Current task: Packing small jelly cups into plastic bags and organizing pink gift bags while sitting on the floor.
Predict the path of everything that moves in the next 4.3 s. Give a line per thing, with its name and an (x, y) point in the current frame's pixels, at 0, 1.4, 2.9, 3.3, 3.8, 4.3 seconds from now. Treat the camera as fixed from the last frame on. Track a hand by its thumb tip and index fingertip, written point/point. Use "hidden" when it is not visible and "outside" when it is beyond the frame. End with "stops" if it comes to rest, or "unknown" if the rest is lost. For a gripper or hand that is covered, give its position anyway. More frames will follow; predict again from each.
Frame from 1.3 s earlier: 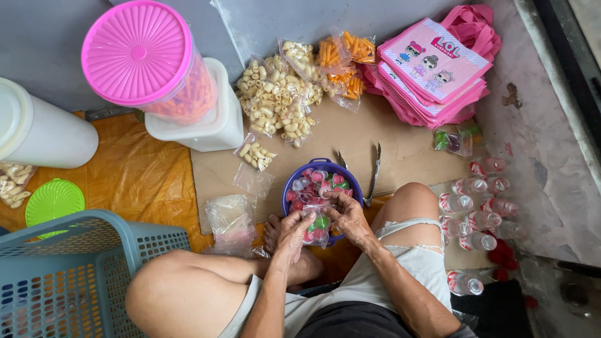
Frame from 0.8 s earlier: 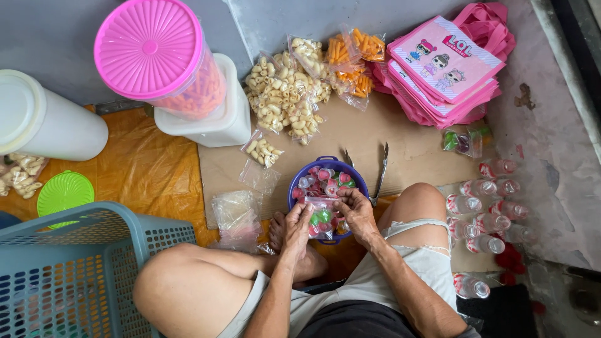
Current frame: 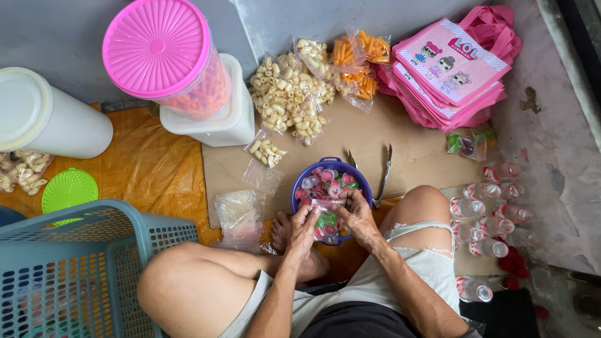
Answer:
left hand: (319, 206)/(321, 215) (325, 213)/(326, 214) (318, 208)/(320, 210) (322, 212)/(315, 208) (316, 207)/(310, 202) (311, 207)/(303, 206)
right hand: (334, 205)/(339, 196) (337, 208)/(344, 199) (333, 209)/(333, 212) (329, 215)/(328, 216) (338, 205)/(340, 213) (335, 205)/(334, 212)

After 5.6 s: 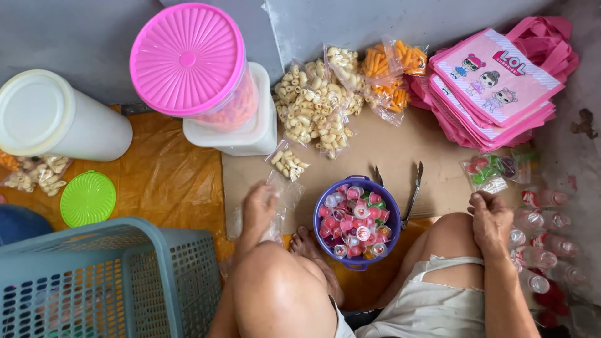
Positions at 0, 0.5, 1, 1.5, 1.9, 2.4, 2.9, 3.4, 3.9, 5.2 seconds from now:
small clear zip bag: (285, 191) (297, 194) (314, 198) (323, 227) (322, 229) (326, 230) (339, 230) (334, 225) (329, 223) (336, 219)
green jelly cup: hidden hidden hidden hidden hidden (365, 232) (348, 235) (346, 236) (338, 231) (345, 225)
left hand: (276, 197)/(272, 187) (306, 202)/(289, 186) (326, 218)/(303, 183) (341, 236)/(328, 235) (337, 230)/(326, 236) (339, 227)/(327, 234) (356, 238)/(346, 234) (347, 233)/(341, 225) (338, 227)/(329, 223) (348, 230)/(340, 223)
right hand: (478, 195)/(476, 194) (439, 192)/(440, 187) (347, 214)/(339, 218) (389, 202)/(390, 200) (380, 210)/(376, 205) (358, 238)/(364, 222) (354, 243)/(353, 230) (348, 236)/(347, 232) (361, 193)/(361, 192) (346, 243)/(350, 235)

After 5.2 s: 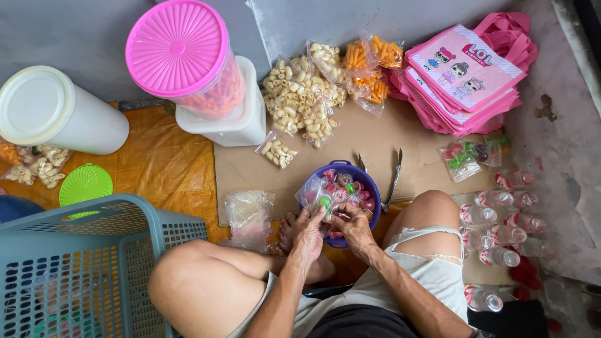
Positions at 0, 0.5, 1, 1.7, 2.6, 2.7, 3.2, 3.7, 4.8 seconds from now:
small clear zip bag: (317, 197) (323, 199) (316, 206) (316, 208) (317, 207) (315, 209) (298, 206) (300, 207) (307, 208)
green jelly cup: (325, 201) (324, 200) (322, 201) (312, 202) (306, 198) (305, 201) (285, 203) (286, 202) (294, 204)
green jelly cup: hidden hidden (322, 215) (323, 218) (310, 209) (308, 209) (298, 212) stops
whitish jelly cup: hidden hidden hidden hidden hidden hidden hidden (331, 232) (330, 213)
left hand: (326, 205)/(320, 200) (332, 207)/(319, 195) (307, 202)/(307, 202) (321, 205)/(303, 205) (321, 201)/(297, 203) (316, 202)/(297, 205) (296, 198)/(289, 201) (299, 198)/(290, 200) (317, 203)/(300, 203)
right hand: (325, 217)/(329, 211) (334, 215)/(330, 214) (331, 214)/(327, 213) (333, 218)/(322, 213) (332, 219)/(321, 221) (334, 222)/(325, 227) (324, 237)/(317, 231) (329, 239)/(328, 227) (332, 218)/(328, 204)

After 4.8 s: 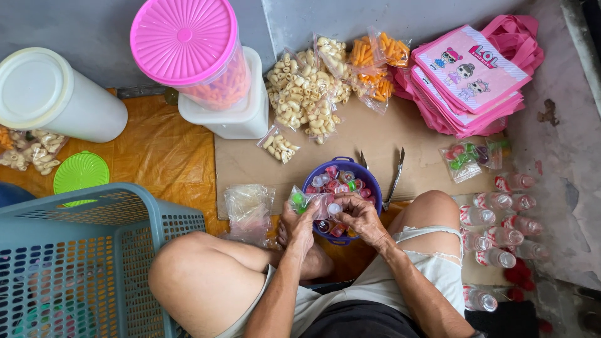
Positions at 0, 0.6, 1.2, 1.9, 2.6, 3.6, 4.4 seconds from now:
left hand: (320, 198)/(302, 198) (324, 198)/(306, 196) (329, 200)/(309, 196) (320, 194)/(308, 194) (311, 195)/(300, 194) (326, 203)/(309, 198) (334, 200)/(315, 194)
right hand: (335, 214)/(332, 199) (336, 208)/(334, 197) (334, 210)/(335, 206) (331, 211)/(331, 209) (337, 212)/(339, 207) (344, 202)/(348, 200) (334, 211)/(334, 206)

